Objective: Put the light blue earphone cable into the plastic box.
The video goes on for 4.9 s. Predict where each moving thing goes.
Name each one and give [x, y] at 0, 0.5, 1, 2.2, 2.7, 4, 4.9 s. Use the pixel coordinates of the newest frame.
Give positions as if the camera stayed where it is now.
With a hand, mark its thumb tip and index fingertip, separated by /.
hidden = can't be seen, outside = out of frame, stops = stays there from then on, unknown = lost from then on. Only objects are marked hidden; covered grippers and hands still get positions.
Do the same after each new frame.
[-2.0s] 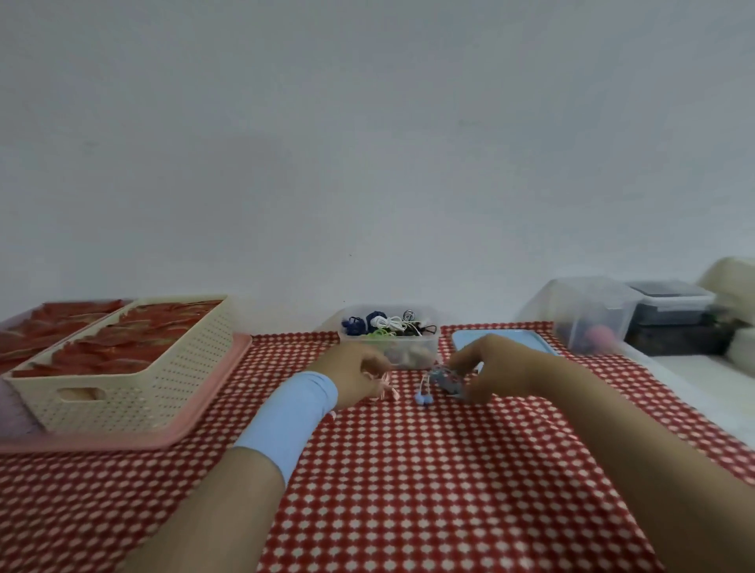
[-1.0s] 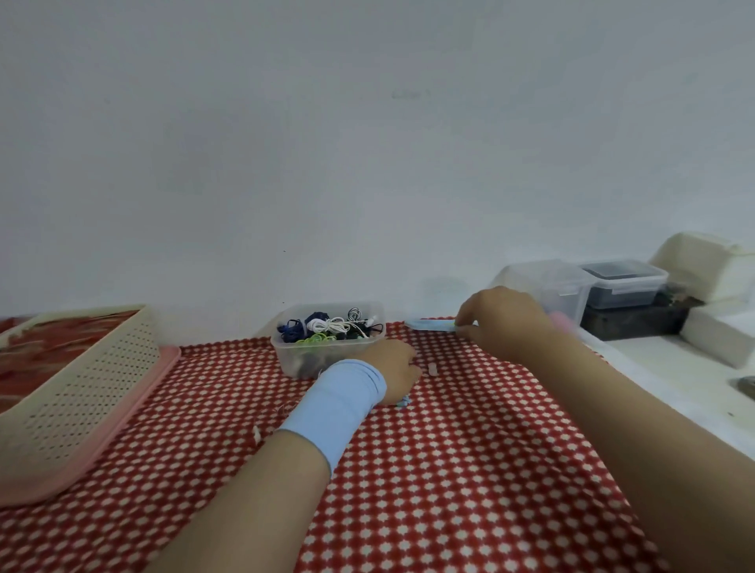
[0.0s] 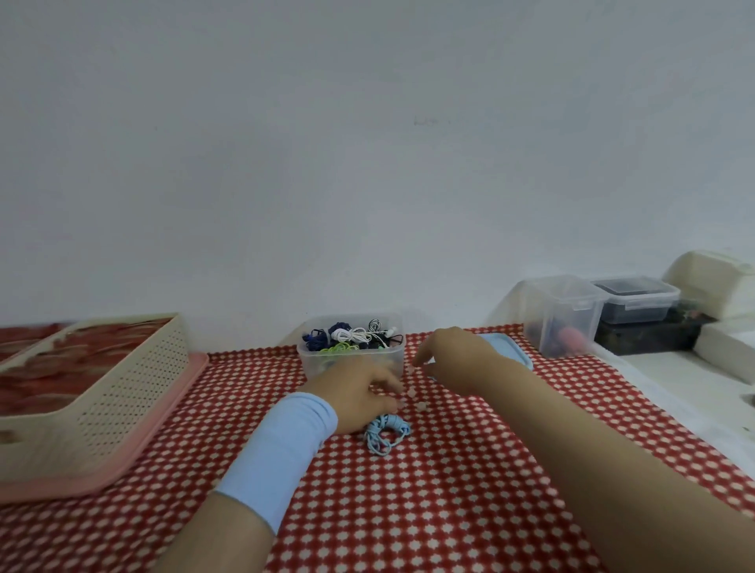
light blue earphone cable: [387, 432] [371, 429] [383, 445] [381, 478] [380, 487] stops
small translucent ear tip: hidden hidden [414, 396] [393, 396] [387, 411] [377, 412] [383, 429]
left hand: [401, 401]/[409, 391] [370, 399]/[381, 397] [380, 430]/[379, 431] [380, 432]/[383, 422] [373, 420]/[380, 413] [373, 419]/[380, 412] [376, 439]/[379, 426]
right hand: [429, 365]/[413, 367] [424, 371]/[417, 373] [421, 385]/[411, 390] [388, 394]/[390, 402] [383, 404]/[380, 415] [376, 399]/[374, 409] [383, 435]/[372, 433]

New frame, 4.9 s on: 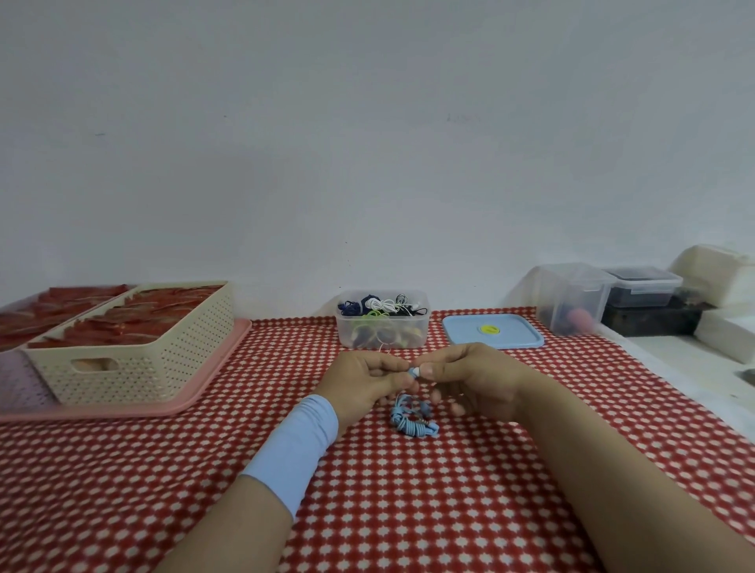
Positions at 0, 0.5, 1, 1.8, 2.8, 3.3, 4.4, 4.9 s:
light blue earphone cable: [413, 418] [411, 418] [412, 417] [413, 418] [411, 416] [409, 417] [413, 422] [400, 408]
small translucent ear tip: [416, 371] [408, 368] [406, 367] [411, 364] [406, 361] [391, 364] hidden hidden
small translucent ear tip: hidden hidden hidden hidden hidden [445, 363] [427, 369] [411, 360]
left hand: [410, 380]/[412, 370] [405, 374]/[405, 363] [404, 374]/[405, 363] [405, 371]/[407, 361] [402, 372]/[396, 368] [398, 378]/[396, 363] [423, 395]/[428, 396] [397, 361]/[402, 359]
right hand: [417, 375]/[407, 374] [411, 370]/[406, 366] [409, 367]/[406, 364] [413, 367]/[406, 361] [422, 353]/[421, 365] [451, 360]/[445, 354] [427, 373]/[430, 367] [414, 363]/[406, 360]

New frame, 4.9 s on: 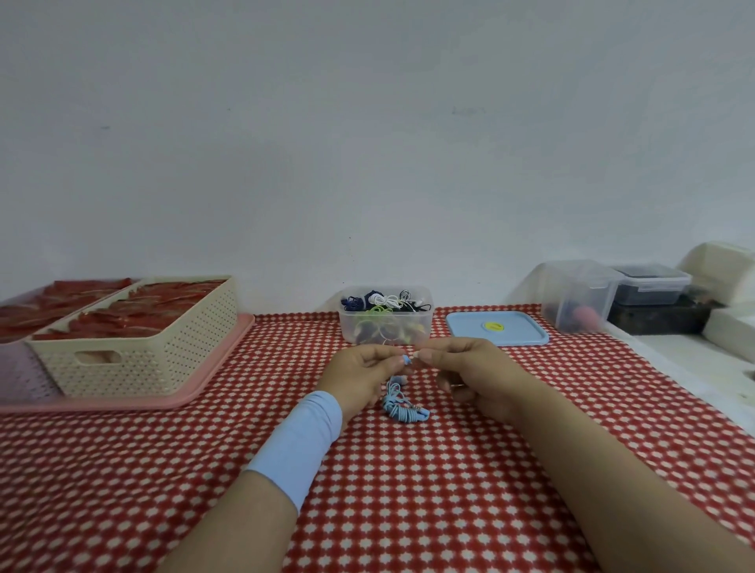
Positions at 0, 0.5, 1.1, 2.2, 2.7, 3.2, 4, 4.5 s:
small translucent ear tip: [414, 356] [413, 361] [410, 363] [412, 366] [413, 372] [414, 365] [412, 363] hidden
left hand: [400, 357]/[405, 354] [399, 358]/[410, 356] [403, 362]/[409, 360] [405, 365]/[410, 365] [406, 372]/[413, 372] [407, 367]/[411, 366] [405, 367]/[408, 363] [359, 345]/[371, 344]
right hand: [417, 358]/[409, 355] [414, 365]/[400, 361] [410, 368]/[408, 361] [415, 370]/[401, 365] [414, 375]/[402, 374] [419, 350]/[412, 360] [412, 367]/[407, 368] [435, 373]/[425, 374]

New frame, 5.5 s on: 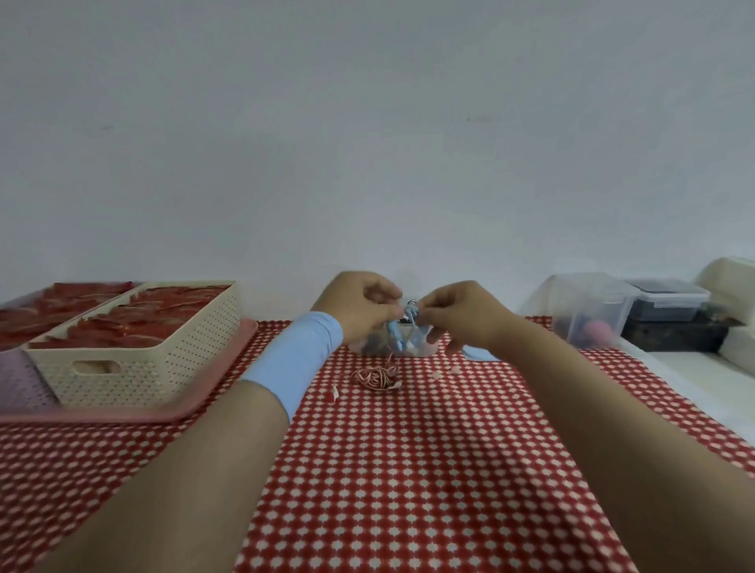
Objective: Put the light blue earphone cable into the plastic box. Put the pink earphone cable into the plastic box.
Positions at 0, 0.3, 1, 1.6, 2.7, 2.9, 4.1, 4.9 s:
light blue earphone cable: [402, 326] [394, 279] [413, 311] stops
pink earphone cable: [377, 378] [377, 378] [377, 378] [377, 378] [391, 383] [393, 386] [396, 391] [399, 393]
small translucent ear tip: [436, 376] [436, 376] [436, 376] hidden [424, 354] [422, 353] [413, 364] [417, 362]
left hand: [401, 311]/[403, 297] [385, 279]/[388, 265] [403, 305]/[402, 308] [384, 332]/[395, 332] [399, 349]/[411, 345] [402, 351]/[411, 345] [405, 365]/[413, 359] [409, 365]/[416, 360]
right hand: [421, 316]/[418, 323] [408, 273]/[403, 276] [439, 308]/[423, 305] [441, 366]/[416, 358] [426, 357]/[420, 363] [427, 357]/[420, 351] [418, 366]/[407, 361] [419, 365]/[411, 361]

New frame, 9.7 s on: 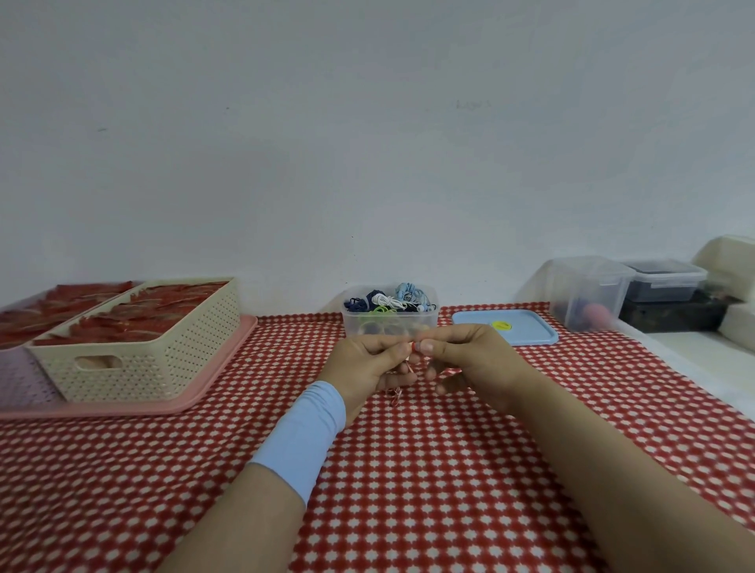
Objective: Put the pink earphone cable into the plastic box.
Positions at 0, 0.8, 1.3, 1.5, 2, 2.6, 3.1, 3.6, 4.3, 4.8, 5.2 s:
small translucent ear tip: hidden [413, 341] [417, 347] [419, 350] [418, 352] [416, 346] [415, 340] [415, 344] [414, 350] [419, 350] [434, 394]
left hand: [409, 349]/[419, 343] [406, 349]/[412, 339] [411, 350]/[419, 340] [410, 353]/[417, 344] [408, 357]/[413, 348] [409, 354]/[411, 343] [408, 350]/[415, 344] [410, 352]/[420, 345] [406, 357]/[416, 351] [378, 326]/[390, 337] [359, 373]/[364, 380]
right hand: [419, 347]/[408, 344] [418, 343]/[412, 342] [419, 348]/[408, 342] [419, 356]/[412, 354] [417, 356]/[413, 360] [414, 350]/[415, 341] [423, 335]/[415, 336] [418, 347]/[410, 347] [416, 352]/[412, 354] [421, 350]/[422, 349] [443, 341]/[444, 351]

